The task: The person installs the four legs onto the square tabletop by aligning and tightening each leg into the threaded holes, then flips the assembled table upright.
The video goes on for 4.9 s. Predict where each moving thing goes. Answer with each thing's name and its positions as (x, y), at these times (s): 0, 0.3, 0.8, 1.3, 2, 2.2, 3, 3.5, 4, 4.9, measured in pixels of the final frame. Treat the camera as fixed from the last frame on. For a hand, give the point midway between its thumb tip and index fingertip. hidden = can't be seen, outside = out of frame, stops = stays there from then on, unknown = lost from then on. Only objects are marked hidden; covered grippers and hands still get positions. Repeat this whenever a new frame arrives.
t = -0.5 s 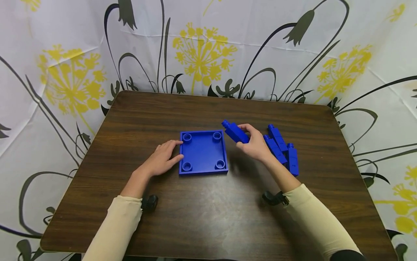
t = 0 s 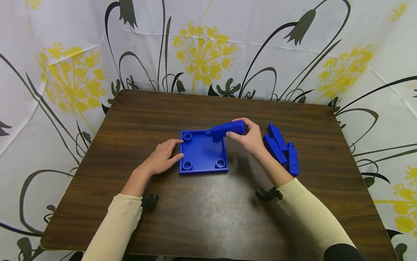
blue square table leg: (227, 130) (221, 127) (203, 123) (190, 124) (187, 126) stops
right hand: (221, 128) (214, 121) (193, 117) (179, 118) (177, 121) stops

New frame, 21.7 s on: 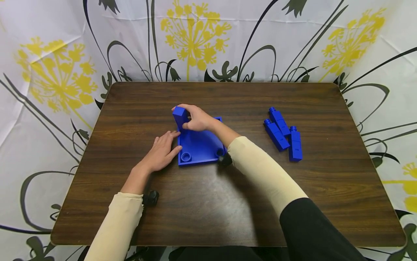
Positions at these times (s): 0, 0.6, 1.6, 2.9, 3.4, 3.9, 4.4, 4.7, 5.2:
right hand: (170, 118) (172, 120) (172, 119) (172, 120) (173, 119) (181, 119) (238, 126) (279, 136) (285, 148)

